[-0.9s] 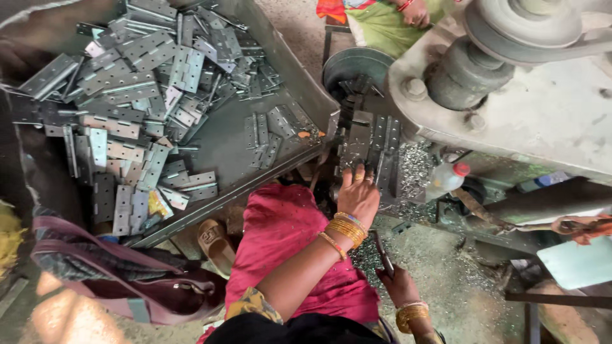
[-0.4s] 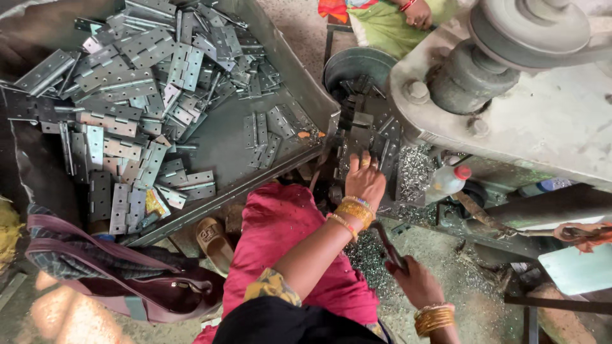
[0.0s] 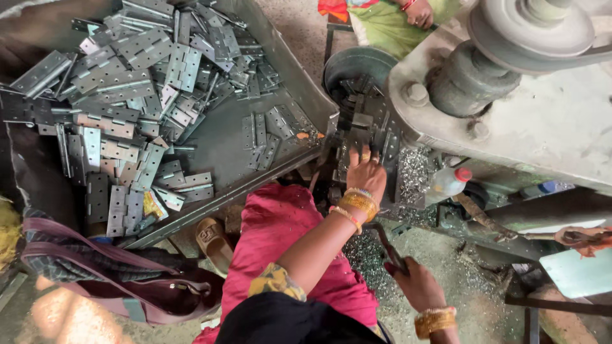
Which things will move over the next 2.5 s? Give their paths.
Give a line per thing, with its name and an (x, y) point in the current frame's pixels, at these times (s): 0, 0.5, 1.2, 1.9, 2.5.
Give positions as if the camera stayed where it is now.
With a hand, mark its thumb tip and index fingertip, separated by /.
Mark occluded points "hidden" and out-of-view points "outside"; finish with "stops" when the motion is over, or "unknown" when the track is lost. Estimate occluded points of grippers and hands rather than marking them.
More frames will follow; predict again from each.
steel butt hinge: (384, 145) (384, 180) (373, 179) (379, 169) (383, 158)
left hand: (371, 177)/(372, 171) (370, 202)/(372, 188) (368, 199)/(366, 192) (373, 194)/(370, 193) (375, 182)/(372, 180)
right hand: (384, 273)/(393, 278) (404, 260)/(411, 253) (392, 257)/(406, 255) (385, 269)/(393, 271) (379, 272)/(388, 276)

